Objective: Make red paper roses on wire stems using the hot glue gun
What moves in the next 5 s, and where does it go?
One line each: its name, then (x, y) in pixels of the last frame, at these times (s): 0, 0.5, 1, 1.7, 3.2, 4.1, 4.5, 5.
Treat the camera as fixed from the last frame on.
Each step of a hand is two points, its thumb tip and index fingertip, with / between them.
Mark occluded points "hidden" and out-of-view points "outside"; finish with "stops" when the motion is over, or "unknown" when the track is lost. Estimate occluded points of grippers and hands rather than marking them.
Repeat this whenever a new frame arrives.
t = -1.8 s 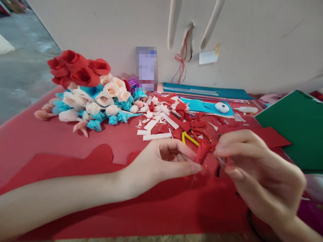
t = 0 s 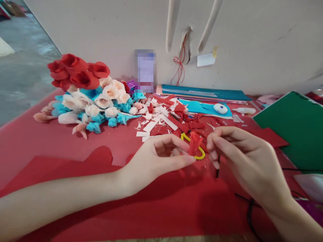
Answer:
red paper rose on wire stem: (194, 143) (191, 139) (193, 140) (194, 141) (193, 142) (184, 127) (217, 130) (221, 134)
left hand: (195, 157)/(187, 152) (192, 153)/(186, 148) (192, 154)/(186, 149) (194, 157)/(186, 154) (194, 157)/(187, 154) (182, 137)/(178, 129) (184, 142)/(187, 142) (190, 156)/(191, 153)
right hand: (215, 140)/(213, 143) (209, 143)/(208, 142) (208, 146)/(208, 139) (225, 137)/(231, 154) (216, 146)/(216, 156) (184, 160)/(185, 175) (191, 146)/(184, 154) (190, 153)/(187, 160)

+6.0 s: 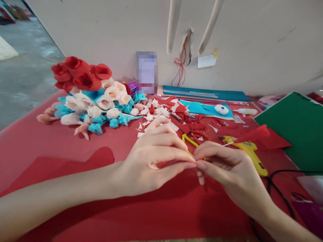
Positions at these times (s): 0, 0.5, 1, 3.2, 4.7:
red paper rose on wire stem: (255, 134) (270, 138) (242, 129) (320, 128) (223, 121)
left hand: (190, 163)/(196, 165) (188, 158)/(191, 165) (173, 136)/(174, 149) (191, 155)/(193, 157) (178, 140)/(181, 137)
right hand: (193, 166)/(196, 165) (193, 167)/(195, 170) (213, 140)/(206, 143) (257, 119)/(247, 101) (205, 142)/(195, 144)

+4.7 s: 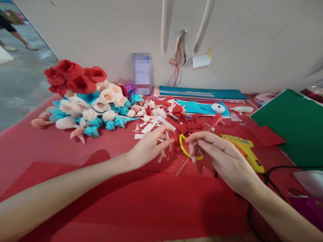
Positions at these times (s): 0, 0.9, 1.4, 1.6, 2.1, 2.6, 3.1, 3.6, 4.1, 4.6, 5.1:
red paper rose on wire stem: (217, 120) (175, 133) (183, 145) (183, 148) (181, 152) (184, 153) (173, 134) (178, 139) (185, 143) (137, 88) (165, 118)
left hand: (174, 140)/(178, 137) (180, 141)/(192, 141) (187, 157)/(199, 155) (190, 161)/(202, 153) (190, 164)/(196, 160) (191, 164)/(190, 166) (179, 145)/(181, 143) (181, 149)/(184, 144) (184, 154)/(187, 152) (142, 95)/(146, 99) (169, 124)/(170, 131)
right hand: (200, 141)/(190, 144) (200, 174)/(198, 189) (190, 157)/(181, 167) (190, 161)/(188, 175) (202, 171)/(200, 172) (191, 175)/(183, 180) (206, 140)/(205, 139) (194, 147)/(185, 155) (188, 159)/(189, 178) (188, 157)/(188, 163) (199, 141)/(190, 139)

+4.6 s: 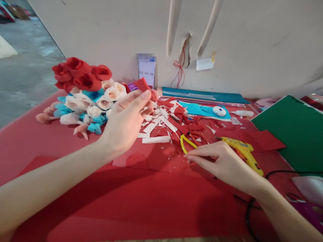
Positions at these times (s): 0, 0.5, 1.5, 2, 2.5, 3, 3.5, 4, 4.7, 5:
red paper rose on wire stem: (145, 88) (170, 118) (181, 135) (173, 127) (150, 97) (171, 123) (172, 127) (210, 104) (213, 108) (215, 110)
left hand: (149, 95)/(153, 99) (173, 124)/(175, 131) (183, 141)/(187, 145) (176, 132)/(184, 137) (146, 101)/(160, 111) (174, 129)/(176, 135) (180, 134)/(178, 138) (177, 133)/(184, 132) (190, 161)/(192, 155) (186, 152)/(186, 157)
right hand: (190, 157)/(189, 163) (201, 142)/(193, 140) (192, 152)/(192, 156) (201, 143)/(201, 147) (202, 137)/(209, 148) (190, 145)/(199, 156) (192, 145)/(181, 146) (206, 135)/(199, 147) (201, 142)/(197, 156) (202, 146)/(198, 161)

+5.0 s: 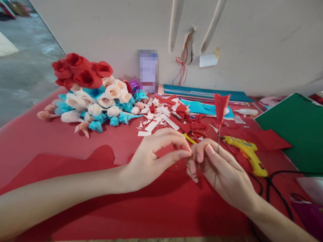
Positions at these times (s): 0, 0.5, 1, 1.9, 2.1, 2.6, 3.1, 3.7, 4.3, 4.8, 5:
red paper rose on wire stem: (221, 108) (225, 107) (216, 111) (249, 91) (241, 93) (206, 106) (196, 122) (189, 127) (197, 134) (194, 145) (193, 151)
red paper petal: hidden hidden hidden hidden hidden hidden (169, 160) (169, 157) (183, 148) (181, 139) (182, 145)
left hand: (189, 152)/(190, 157) (180, 139)/(191, 149) (187, 148)/(186, 151) (176, 145)/(169, 151) (173, 147)/(178, 136) (175, 134)/(181, 133) (168, 170)/(172, 166) (169, 160)/(170, 160) (192, 156)/(191, 142) (184, 143)/(187, 143) (186, 153)/(192, 154)
right hand: (206, 146)/(202, 161) (206, 146)/(194, 156) (204, 144)/(188, 144) (224, 127)/(210, 132) (220, 129)/(207, 136) (200, 138)/(193, 143) (199, 139)/(195, 143) (192, 144)/(190, 144) (193, 151)/(193, 155) (199, 154)/(192, 155) (199, 158)/(194, 163)

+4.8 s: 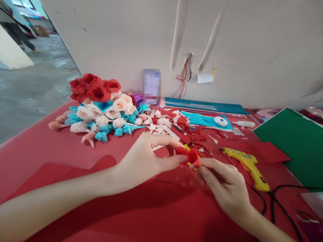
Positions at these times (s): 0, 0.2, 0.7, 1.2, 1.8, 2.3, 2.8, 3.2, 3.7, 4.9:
red paper rose on wire stem: (194, 157) (194, 163) (194, 146) (188, 155) (187, 155) (187, 155) (195, 157) (187, 172) (196, 178) (199, 188)
red paper petal: (182, 151) (183, 158) (178, 143) (183, 152) hidden hidden hidden hidden hidden hidden
left hand: (185, 155)/(188, 155) (187, 165)/(193, 166) (177, 142)/(180, 146) (184, 157)/(189, 158) (185, 162)/(189, 158) (190, 161)/(190, 161) (180, 146)/(192, 147) (182, 175)/(205, 171) (183, 182)/(193, 188) (186, 192)/(192, 202)
right hand: (199, 166)/(193, 166) (199, 170)/(195, 175) (199, 159)/(194, 164) (194, 165)/(190, 171) (194, 164)/(191, 169) (192, 170)/(192, 160) (201, 165)/(198, 167) (194, 179)/(195, 186) (198, 186)/(196, 188) (203, 195)/(199, 198)

